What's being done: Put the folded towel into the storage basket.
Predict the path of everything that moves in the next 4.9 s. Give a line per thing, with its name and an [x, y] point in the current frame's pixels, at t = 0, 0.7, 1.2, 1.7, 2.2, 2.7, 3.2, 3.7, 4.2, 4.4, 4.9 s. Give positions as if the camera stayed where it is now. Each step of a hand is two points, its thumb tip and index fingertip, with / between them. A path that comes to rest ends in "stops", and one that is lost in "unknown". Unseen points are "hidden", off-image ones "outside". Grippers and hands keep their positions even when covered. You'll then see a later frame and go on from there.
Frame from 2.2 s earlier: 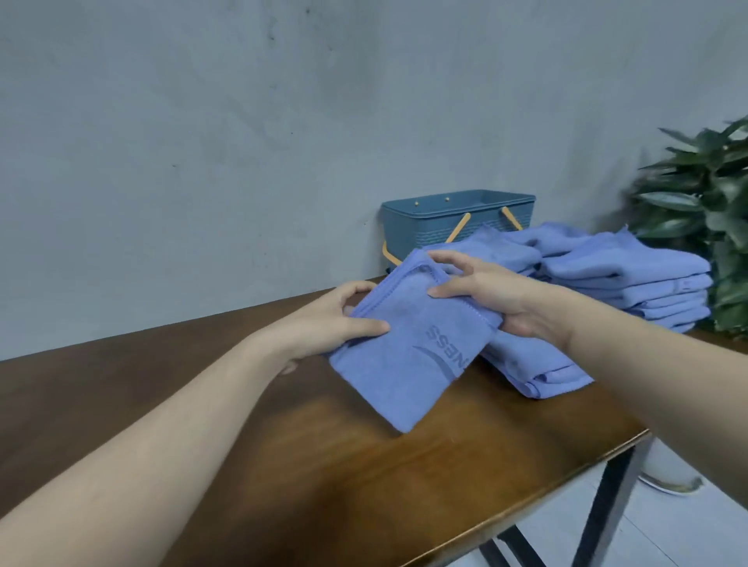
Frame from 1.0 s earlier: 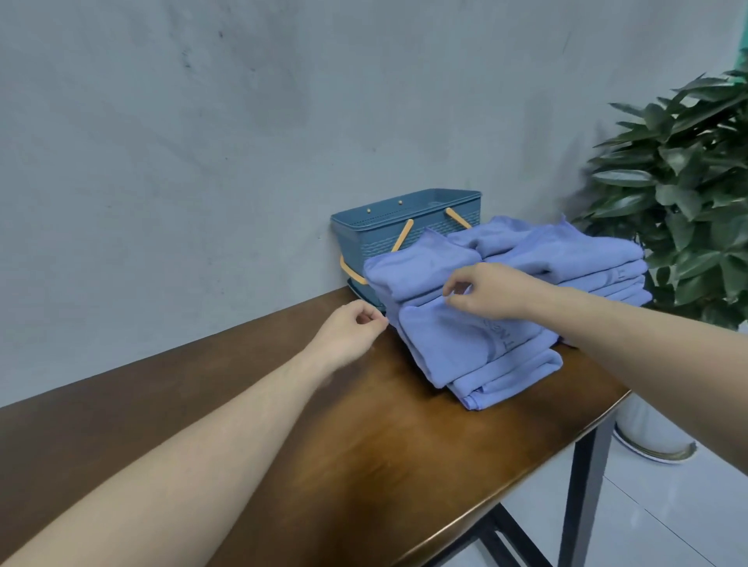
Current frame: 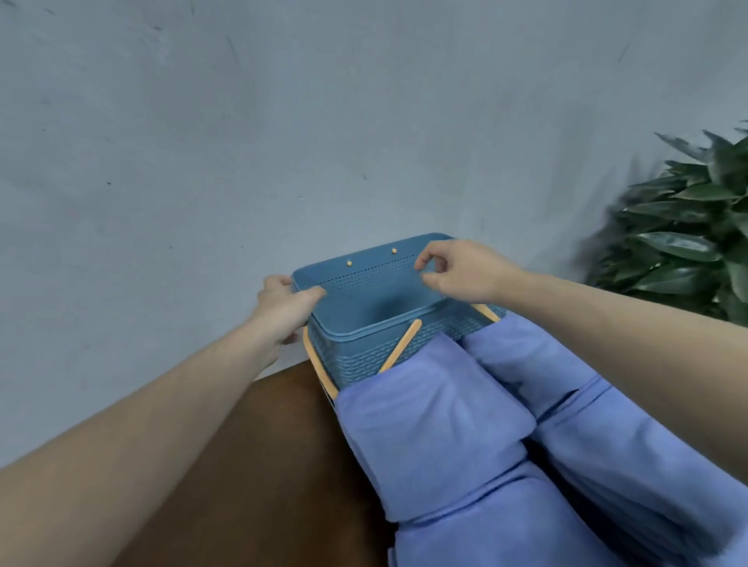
teal basket with orange handles: [380, 310] [399, 307] [292, 347] [58, 521] outside outside stops
small folded blue towel: [432, 421] [432, 421] [432, 421] [432, 421] [432, 421] [432, 421] [432, 421] [429, 416] [411, 400] [392, 371] [349, 374]
left hand: [324, 287]/[298, 284] [300, 319]/[322, 290] [138, 366]/[172, 317] outside outside outside [433, 464]/[427, 417] [438, 523]/[425, 451] [426, 428]/[418, 402] [415, 400]/[400, 395] [386, 365]/[357, 352]
right hand: [427, 274]/[419, 271] [466, 247]/[445, 246] [375, 255]/[356, 255] [207, 352]/[186, 354] [256, 474]/[228, 496] [252, 452]/[234, 428] [465, 418]/[452, 414] [507, 456]/[469, 433] [479, 395]/[456, 390] [465, 364]/[454, 359] [479, 397]/[446, 388]

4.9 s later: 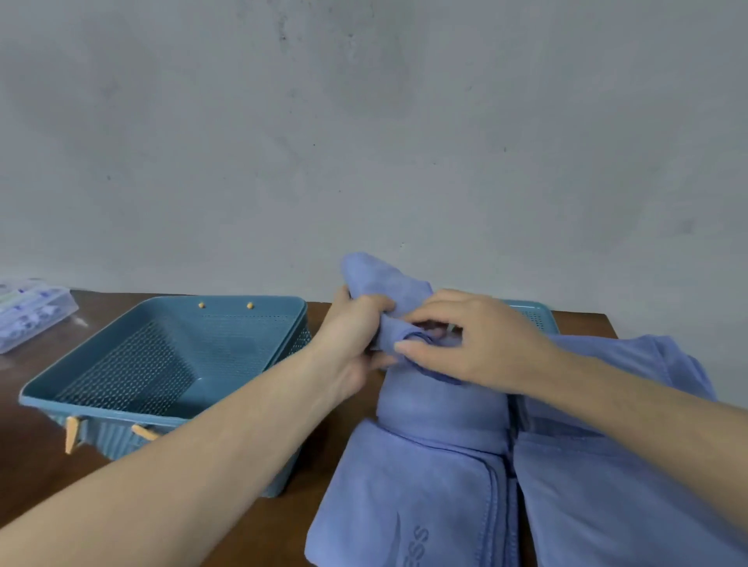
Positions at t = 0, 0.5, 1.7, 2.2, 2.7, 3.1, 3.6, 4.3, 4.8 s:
small folded blue towel: [397, 313] [285, 289] [210, 419] [205, 415] [195, 404] stops
small folded blue towel: [444, 403] [444, 403] [444, 403] [444, 403] [444, 403] [444, 403] [444, 403] [446, 394] [424, 339]
left hand: [394, 308]/[385, 293] [240, 275]/[270, 275] unknown
right hand: [401, 343]/[404, 335] [290, 248]/[303, 271] [223, 404]/[214, 413] [215, 380]/[226, 368] [195, 402]/[206, 378] [235, 329]/[237, 319] [435, 378]/[426, 364] [433, 408]/[425, 375] [426, 326]/[428, 313]

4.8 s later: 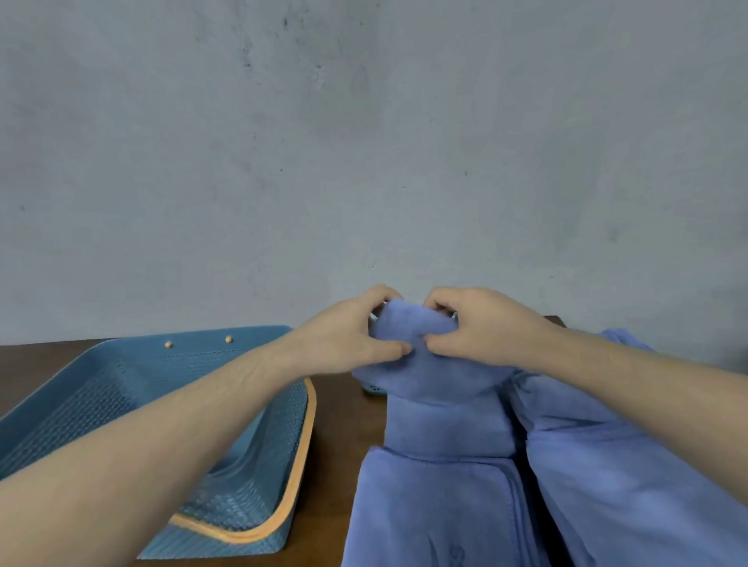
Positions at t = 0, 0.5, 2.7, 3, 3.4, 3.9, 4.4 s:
small folded blue towel: [427, 353] [342, 310] [236, 466] [239, 467] [220, 440] stops
small folded blue towel: [567, 395] [567, 395] [567, 395] [567, 395] [567, 395] [567, 395] [589, 380]
left hand: [408, 345]/[404, 309] [309, 236]/[331, 261] unknown
right hand: [429, 341]/[428, 328] [306, 276]/[324, 266] [260, 439]/[267, 422] [264, 453]/[257, 430] [251, 381]/[244, 369] [458, 364]/[441, 347] [600, 418]/[570, 382]

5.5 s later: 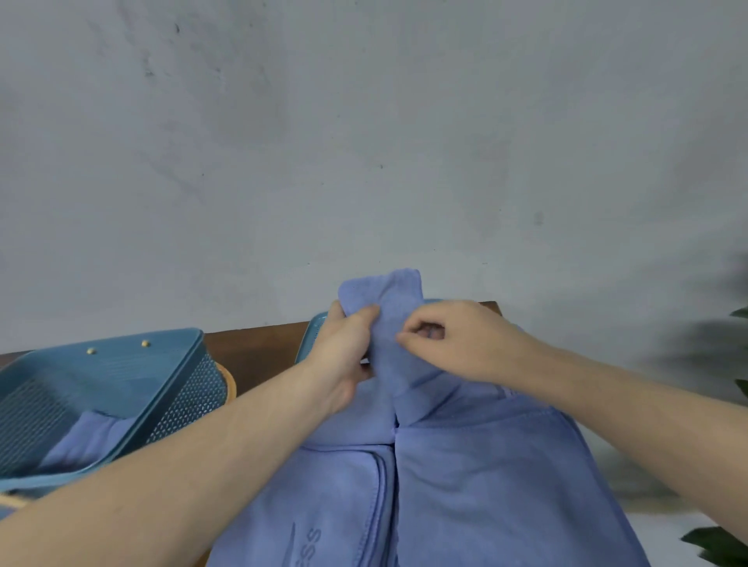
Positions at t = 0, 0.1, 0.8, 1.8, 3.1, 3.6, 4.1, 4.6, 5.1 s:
small folded blue towel: [395, 339] [382, 339] [155, 342] [74, 449] [94, 432] stops
small folded blue towel with logo: [485, 401] [485, 401] [485, 401] [485, 401] [485, 401] [485, 401] [465, 381] [455, 364] [398, 320]
left hand: [375, 310]/[375, 297] [358, 303]/[360, 286] [121, 297]/[150, 296] [26, 473]/[78, 432] [105, 368]/[77, 372] [302, 360]/[291, 356] [428, 416]/[433, 396] [426, 361]/[425, 355] [392, 283]/[403, 301]
right hand: [400, 336]/[404, 343] [397, 321]/[407, 316] [191, 301]/[183, 299] [114, 436]/[135, 446] [140, 352]/[153, 353] [348, 361]/[356, 357] [472, 418]/[451, 388] [472, 389]/[459, 359] [384, 330]/[388, 316]

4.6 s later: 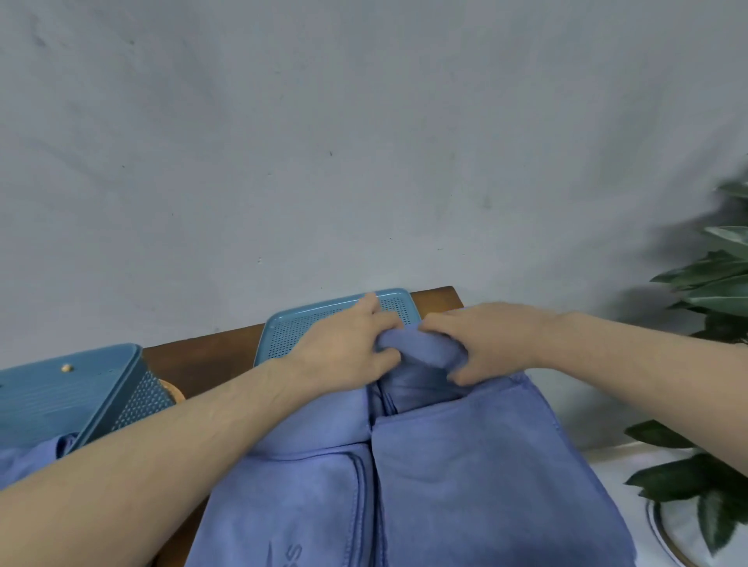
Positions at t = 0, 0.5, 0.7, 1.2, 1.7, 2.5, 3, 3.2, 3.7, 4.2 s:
small folded blue towel with logo: [423, 351] [352, 314] [283, 312] [52, 313] outside [66, 480] [84, 484] [94, 480] [77, 477] [77, 477]
left hand: [396, 350]/[394, 345] [356, 273]/[368, 292] [292, 289]/[289, 286] [46, 287]/[65, 270] outside/[12, 349] [27, 514]/[94, 434] [42, 519]/[72, 451] [42, 534]/[82, 463] [60, 436]/[43, 436] [182, 367]/[155, 370]
right hand: [444, 374]/[429, 345] [352, 323]/[355, 309] [274, 337]/[278, 330] [105, 274]/[106, 308] [50, 356]/[34, 357] [111, 430]/[92, 448] [101, 441]/[113, 428] [101, 502]/[124, 466] [61, 422]/[68, 411] [266, 402]/[259, 398]

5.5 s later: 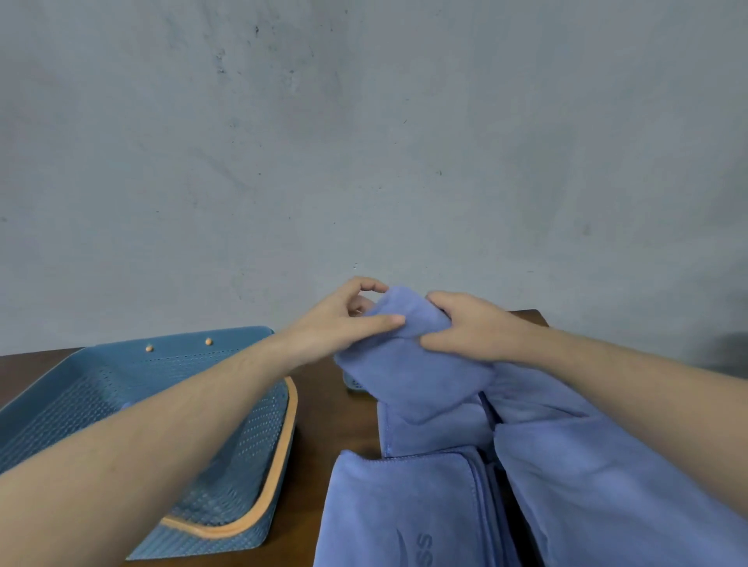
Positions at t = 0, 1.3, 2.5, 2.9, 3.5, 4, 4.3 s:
small folded blue towel: [411, 357] [164, 378] [218, 432] [212, 437] [201, 448] [199, 439] [199, 439]
left hand: [405, 317]/[392, 292] [125, 391]/[161, 344] [185, 459]/[219, 393] [185, 464]/[216, 415] [188, 460]/[229, 419] [283, 328]/[257, 335] [402, 348]/[383, 349]
right hand: [422, 338]/[430, 329] [185, 344]/[189, 312] [232, 443]/[233, 401] [221, 468]/[243, 424] [228, 459]/[246, 422] [339, 368]/[334, 354] [485, 383]/[465, 369]

